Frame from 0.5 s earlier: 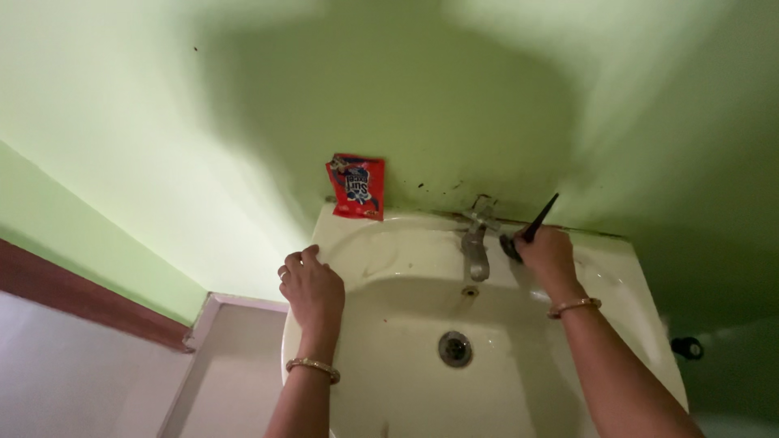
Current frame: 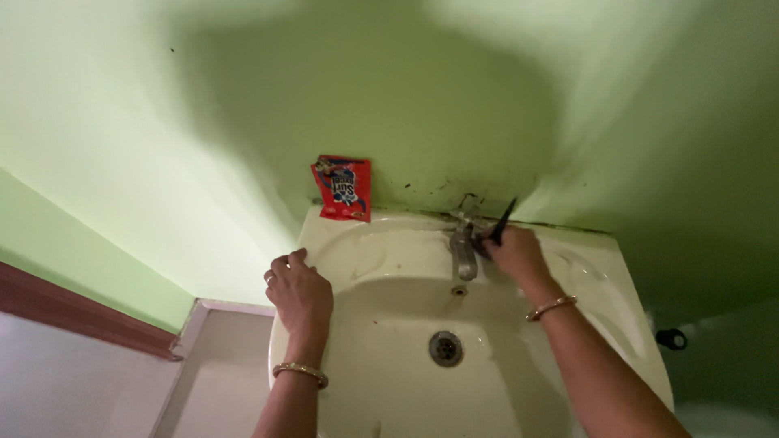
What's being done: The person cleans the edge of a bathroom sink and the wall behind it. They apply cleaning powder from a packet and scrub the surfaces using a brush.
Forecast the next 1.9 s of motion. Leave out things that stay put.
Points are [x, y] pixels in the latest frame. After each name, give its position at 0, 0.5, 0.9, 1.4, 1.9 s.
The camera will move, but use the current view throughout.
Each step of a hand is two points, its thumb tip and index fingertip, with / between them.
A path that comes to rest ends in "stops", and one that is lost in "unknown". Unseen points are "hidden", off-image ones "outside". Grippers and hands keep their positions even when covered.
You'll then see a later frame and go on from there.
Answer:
black scrubbing brush: [495, 232] [498, 239] [519, 256] [503, 265] [499, 281]
right hand: [486, 244]/[489, 239] [500, 251]/[501, 248] [503, 270]/[513, 274] [496, 276]/[495, 271] [499, 287]/[494, 279]

